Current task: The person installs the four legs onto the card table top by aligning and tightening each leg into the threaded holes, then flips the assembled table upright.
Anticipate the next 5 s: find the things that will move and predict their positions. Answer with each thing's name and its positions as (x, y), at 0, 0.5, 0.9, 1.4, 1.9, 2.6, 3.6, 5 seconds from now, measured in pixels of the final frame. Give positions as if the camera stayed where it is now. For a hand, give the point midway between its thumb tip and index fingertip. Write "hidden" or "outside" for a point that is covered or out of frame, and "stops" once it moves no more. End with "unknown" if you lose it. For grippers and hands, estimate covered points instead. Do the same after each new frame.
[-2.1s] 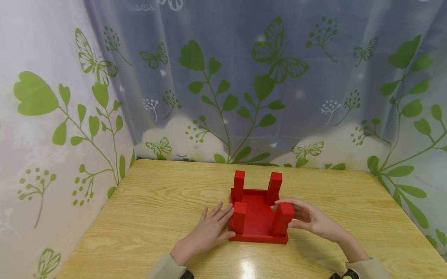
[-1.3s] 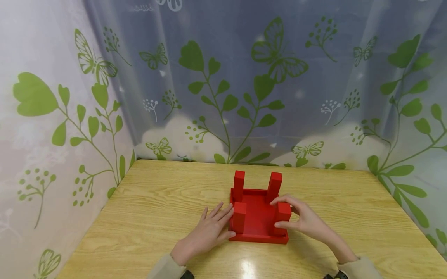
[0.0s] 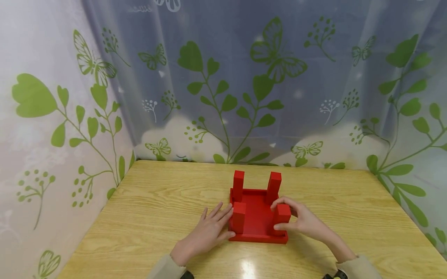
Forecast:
right hand: (271, 213) (279, 209) (277, 210) (274, 211) (279, 209) (274, 212) (278, 208) (281, 192)

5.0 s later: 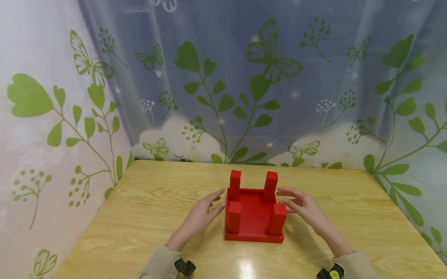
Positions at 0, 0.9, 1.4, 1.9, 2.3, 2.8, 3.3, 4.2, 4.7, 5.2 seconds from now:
red square toy table: (254, 214) (254, 214) (253, 214) (254, 209) (251, 202) (249, 195) (251, 197) (260, 186) (256, 189) (255, 197)
red table leg: (277, 219) (277, 219) (277, 219) (277, 215) (275, 205) (272, 188) (272, 183) (283, 153) hidden hidden
left hand: (224, 194) (228, 202) (229, 205) (229, 199) (226, 193) (224, 187) (223, 190) (229, 183) (226, 180) (226, 185)
right hand: (277, 192) (274, 205) (273, 205) (274, 201) (273, 194) (274, 191) (278, 194) (286, 185) (284, 180) (278, 183)

